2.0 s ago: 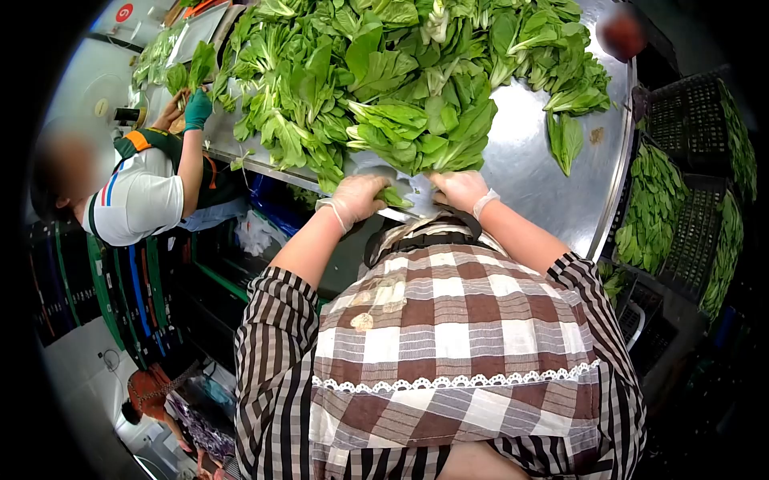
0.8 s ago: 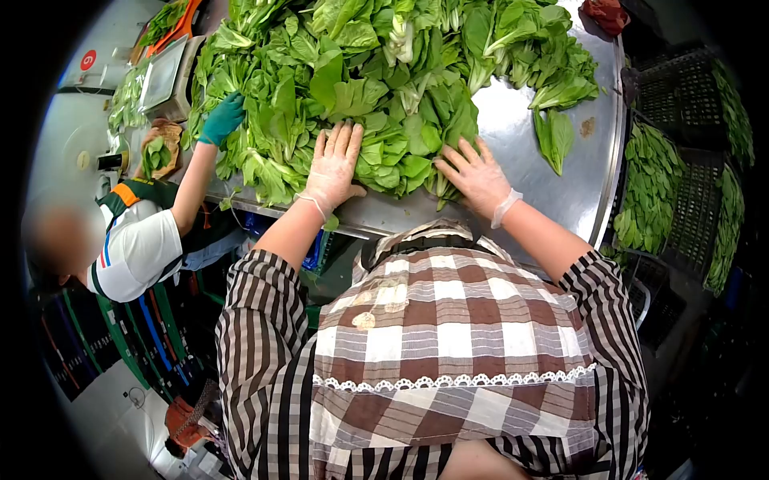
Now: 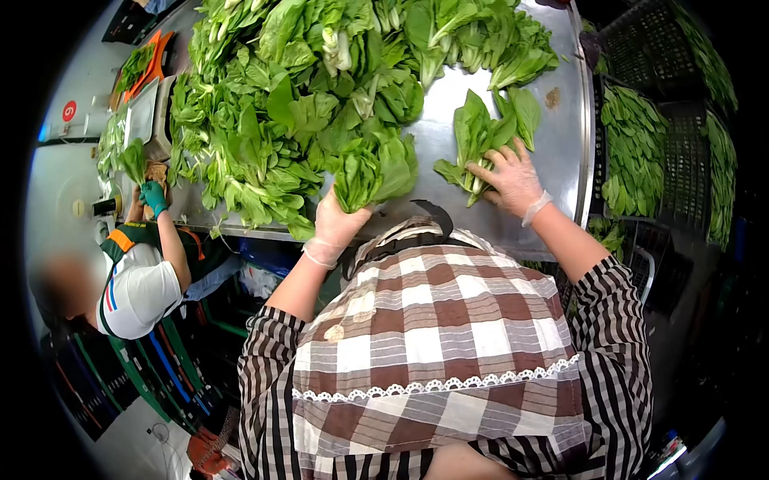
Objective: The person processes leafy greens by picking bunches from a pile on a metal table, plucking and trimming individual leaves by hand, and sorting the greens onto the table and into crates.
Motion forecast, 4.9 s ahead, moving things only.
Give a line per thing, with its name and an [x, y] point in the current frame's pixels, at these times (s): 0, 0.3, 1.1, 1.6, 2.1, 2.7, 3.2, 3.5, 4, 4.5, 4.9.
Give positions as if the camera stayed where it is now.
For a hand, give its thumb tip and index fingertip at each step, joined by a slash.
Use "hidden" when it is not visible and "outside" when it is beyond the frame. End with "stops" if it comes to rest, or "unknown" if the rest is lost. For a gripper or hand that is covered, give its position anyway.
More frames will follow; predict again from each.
large bunch of leafy greens: [375, 168] [407, 128] [533, 43] [552, 49] [554, 54] [544, 67] stops
small bunch of bok choy: [477, 139] [545, 113] [545, 113] [545, 113] hidden hidden hidden hidden hidden hidden hidden
small bok choy sprig: hidden hidden hidden hidden hidden [395, 201] [391, 194] [431, 176] [479, 138] [485, 132] [521, 121]
large bok choy head: hidden hidden hidden hidden hidden hidden [290, 116] [320, 135] [326, 167] [432, 135] [468, 78]
left hand: [371, 203]/[356, 181] [414, 164]/[412, 150] [549, 88]/[518, 51] [560, 121]/[553, 77] [559, 148]/[562, 120] [381, 226]/[380, 214] [317, 157]/[277, 136] [332, 161]/[308, 145] [346, 191]/[352, 179] [428, 183]/[432, 173] [454, 130]/[454, 125]
right hand: [489, 191]/[470, 166] [508, 184]/[517, 163] [552, 72]/[550, 58] [565, 69]/[590, 67] [576, 45]/[589, 32] [533, 58]/[541, 36] [403, 227]/[373, 218] [436, 212]/[421, 203] [481, 173]/[476, 147] [488, 171]/[496, 163] [525, 157]/[533, 153]

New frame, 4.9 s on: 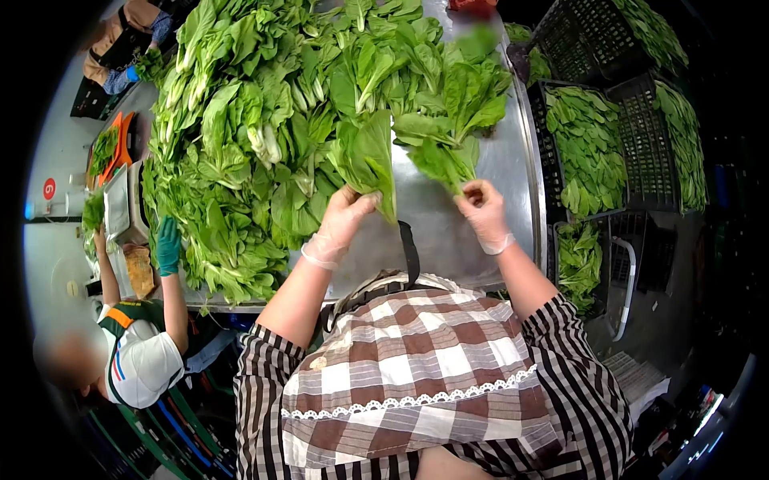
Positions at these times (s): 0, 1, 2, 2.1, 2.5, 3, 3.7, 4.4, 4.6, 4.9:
small bok choy sprig: [445, 164] [409, 171] [378, 43] [385, 59] [385, 59] hidden hidden hidden hidden hidden
large bok choy head: [367, 158] [487, 70] [487, 70] [487, 70] [477, 97] [469, 137] [405, 202] [454, 212] [532, 234] [580, 255]
left hand: [377, 194]/[379, 187] [392, 197]/[389, 187] [381, 231]/[381, 221] [381, 231]/[382, 222] [394, 232]/[395, 224] [406, 221]/[403, 207] [396, 227]/[397, 221] [412, 232]/[413, 226] [430, 237]/[431, 221] [440, 242]/[441, 233]
right hand: [456, 197]/[463, 191] [431, 187]/[433, 174] [384, 76]/[381, 44] [406, 97]/[404, 73] [458, 143]/[473, 141] [446, 181]/[454, 174] [408, 236]/[409, 229] [416, 246]/[417, 233] [461, 250]/[460, 243] [533, 265]/[533, 271]

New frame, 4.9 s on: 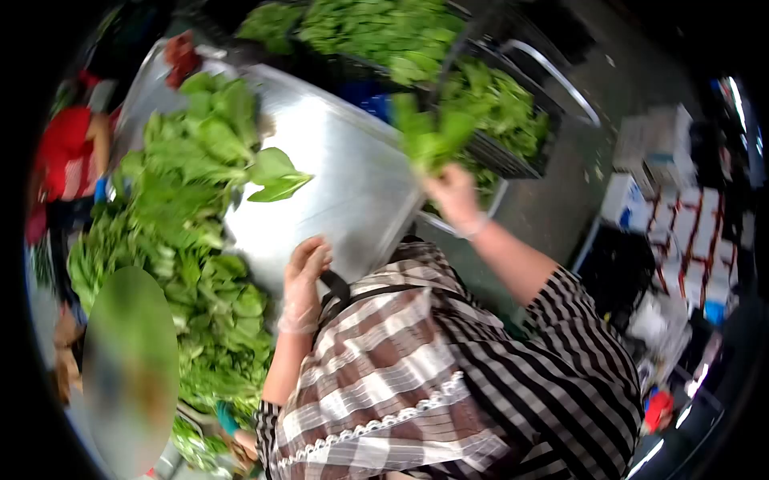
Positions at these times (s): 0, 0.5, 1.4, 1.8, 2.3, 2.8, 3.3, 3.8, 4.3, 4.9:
leafy bok choy stalk: hidden hidden [220, 384] [215, 383] [214, 385] [221, 358] [253, 253] [285, 226] [277, 205] [267, 247]
bunch of round green leaves: hidden hidden hidden hidden hidden hidden hidden [194, 369] [207, 396] [265, 275]
left hand: [321, 251]/[321, 240] [278, 282]/[280, 269] [251, 395]/[243, 399] [242, 385]/[240, 392] [243, 387]/[239, 392] [259, 360]/[262, 357] [221, 382]/[211, 390] [196, 361]/[189, 378] [208, 406]/[198, 399] [250, 284]/[248, 264]
right hand: [424, 177]/[433, 179] [368, 159]/[360, 140] [303, 258]/[302, 251] [301, 252]/[302, 246] [300, 252]/[300, 244] [261, 346]/[243, 328] [285, 259]/[281, 245] [316, 217]/[305, 180] [310, 205]/[295, 164] [289, 226]/[288, 215]

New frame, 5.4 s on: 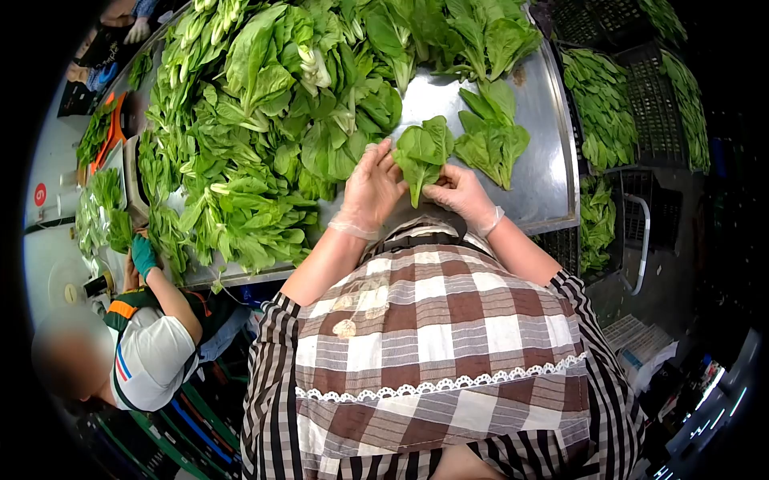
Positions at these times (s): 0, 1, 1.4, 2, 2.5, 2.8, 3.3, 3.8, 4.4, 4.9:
bunch of round green leaves: [422, 151] [423, 150] [400, 161] [346, 170] [349, 174] [356, 165] [379, 161] [375, 162] [367, 161] [341, 171]
left hand: [372, 144]/[397, 140] [420, 181]/[414, 174] [427, 196]/[424, 184] [390, 188]/[377, 164] [390, 190]/[382, 176] [394, 181]/[391, 171] [400, 188]/[402, 174] [398, 185]/[399, 171] [397, 181]/[397, 174] [380, 196]/[375, 179]
right hand: [424, 191]/[425, 181] [427, 186]/[425, 183] [422, 202]/[421, 194] [441, 168]/[456, 168] [439, 172]/[447, 171] [434, 166]/[429, 167] [409, 199]/[404, 199] [409, 189]/[405, 191] [418, 176]/[409, 176] [496, 27]/[413, 16]

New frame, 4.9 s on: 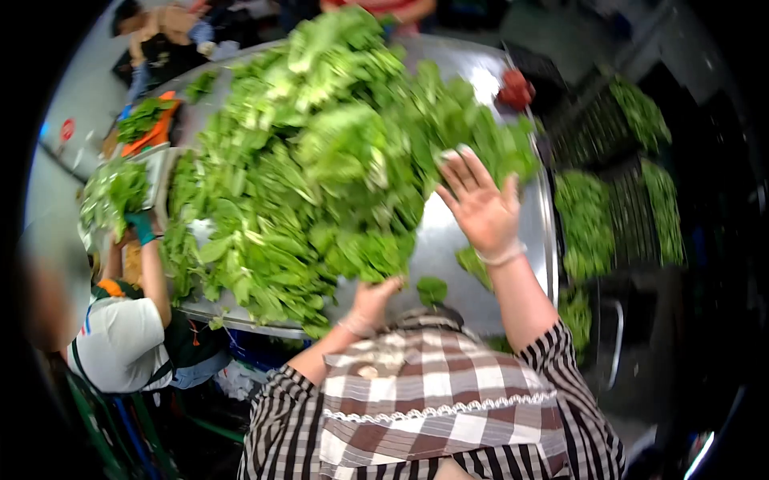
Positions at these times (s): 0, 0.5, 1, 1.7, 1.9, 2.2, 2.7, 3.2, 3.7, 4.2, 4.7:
bunch of round green leaves: [373, 256] [361, 260] [356, 249] [362, 237] [355, 149] [368, 195] [349, 246] [362, 248] [366, 252] [369, 247] [372, 246]
left hand: [401, 283]/[398, 268] [383, 279]/[384, 268] [374, 271]/[377, 259] [398, 260]/[392, 219] [388, 186]/[393, 141] [385, 232]/[396, 207] [376, 263]/[376, 250] [385, 268]/[383, 255] [395, 275]/[387, 253] stops
right hand: [519, 171]/[465, 152] [497, 82]/[426, 61] [489, 136]/[429, 121] [498, 101]/[433, 73] [490, 102]/[414, 80] [490, 127]/[419, 112] [451, 225]/[407, 227] [391, 277]/[395, 266] [396, 275]/[402, 269] [402, 275]/[402, 274] [401, 270]/[402, 269]

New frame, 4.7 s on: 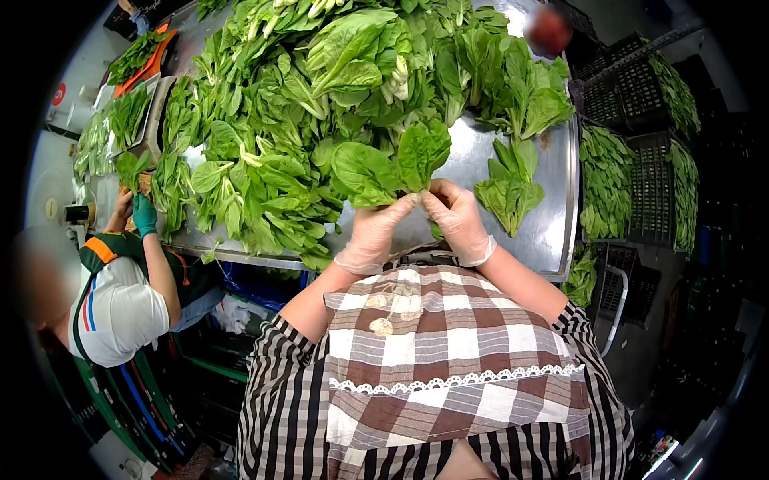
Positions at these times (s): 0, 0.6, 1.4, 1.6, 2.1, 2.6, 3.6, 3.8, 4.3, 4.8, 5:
leafy bok choy stalk: [509, 199] [509, 199] [509, 199] [509, 199] [509, 199] [509, 199] [509, 199] [539, 196] [511, 179] [502, 187] [492, 190]
bunch of round green leaves: [389, 166] [384, 165] [388, 168] [388, 167] [384, 170] [392, 175] [387, 210] stops
single green leaf: [437, 232] [437, 232] [437, 232] [437, 232] [437, 232] [437, 232] [484, 187] [495, 186] stops
left hand: [412, 198]/[408, 181] [399, 189]/[397, 178] [404, 195]/[403, 177] [402, 195]/[406, 179] [402, 202]/[400, 186] [408, 206]/[415, 187] [386, 234]/[384, 231] [385, 232]/[378, 233] [373, 241]/[352, 245] [449, 228]/[443, 231] [439, 222]/[434, 226]
right hand: [421, 196]/[421, 195] [420, 200]/[417, 198] [415, 207]/[426, 203] [415, 209]/[425, 203] [414, 208]/[416, 202] [413, 212]/[417, 202] [465, 227]/[464, 216] [499, 225]/[510, 220] [495, 206]/[501, 207] [479, 215]/[479, 207] [497, 213]/[499, 212]

